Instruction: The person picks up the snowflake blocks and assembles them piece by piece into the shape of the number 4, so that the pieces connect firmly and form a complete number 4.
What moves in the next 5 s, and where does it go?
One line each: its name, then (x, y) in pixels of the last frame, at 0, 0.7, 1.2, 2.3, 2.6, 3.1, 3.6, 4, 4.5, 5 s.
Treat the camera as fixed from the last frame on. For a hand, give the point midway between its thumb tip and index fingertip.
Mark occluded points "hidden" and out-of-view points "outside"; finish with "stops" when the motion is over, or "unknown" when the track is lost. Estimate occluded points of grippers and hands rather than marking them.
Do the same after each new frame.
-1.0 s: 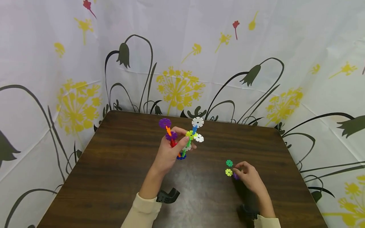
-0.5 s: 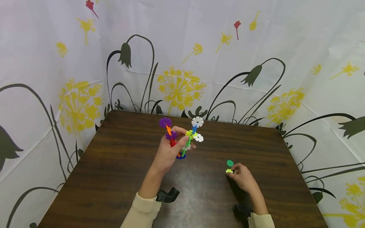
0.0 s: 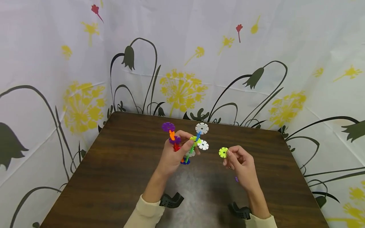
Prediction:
multicolored snowflake block assembly: (186, 146) (188, 146) (188, 146) (186, 144) (182, 142) (181, 141) (190, 144) (193, 147) (199, 153) (201, 157)
yellow snowflake block: (224, 153) (214, 149) (213, 148) (209, 145) (206, 142) (205, 139) (213, 144) (214, 149) (219, 158) (223, 166)
purple snowflake block: (237, 179) (237, 179) (237, 179) (237, 179) (237, 179) (237, 179) (240, 177) (239, 181) (240, 163) (227, 157)
left hand: (186, 140) (187, 141) (188, 142) (187, 140) (184, 138) (181, 136) (189, 138) (192, 141) (197, 150) (200, 154)
right hand: (218, 153) (209, 150) (207, 148) (202, 145) (200, 141) (223, 158) (229, 176) (232, 178) (231, 160) (213, 147)

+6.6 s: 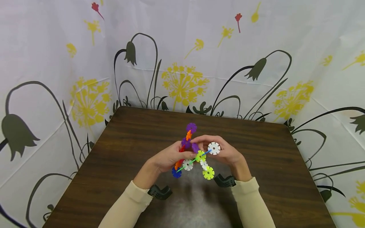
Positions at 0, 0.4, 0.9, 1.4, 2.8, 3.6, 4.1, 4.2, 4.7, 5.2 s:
multicolored snowflake block assembly: (191, 155) (189, 153) (186, 148) (177, 141) (183, 149) (184, 151) (184, 150) (186, 150) (189, 150) (190, 147)
yellow snowflake block: (209, 173) (204, 171) (203, 158) (191, 150) (194, 164) (197, 167) (196, 166) (196, 166) (198, 168) (202, 164)
purple snowflake block: (195, 148) (193, 145) (188, 140) (178, 134) (183, 145) (186, 147) (188, 149) (190, 148) (195, 150) (198, 143)
green snowflake block: (232, 158) (232, 158) (232, 158) (232, 157) (187, 136) (186, 141) (189, 140) (190, 140) (194, 142) (196, 136)
left hand: (190, 153) (189, 150) (183, 146) (172, 141) (179, 149) (183, 150) (184, 149) (184, 148) (189, 147) (186, 137)
right hand: (192, 147) (189, 149) (203, 142) (226, 154) (184, 135) (181, 139) (183, 144) (184, 144) (187, 146) (194, 139)

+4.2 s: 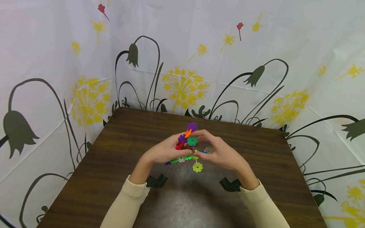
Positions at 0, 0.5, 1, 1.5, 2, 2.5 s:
multicolored snowflake block assembly: (187, 151) (190, 152) (191, 149) (193, 151) (194, 151) (191, 151)
yellow snowflake block: (197, 167) (199, 170) (202, 165) (204, 167) (205, 164) (199, 164)
left hand: (186, 150) (190, 149) (187, 139) stops
right hand: (186, 145) (188, 148) (195, 141) (209, 151) (204, 151) (201, 153)

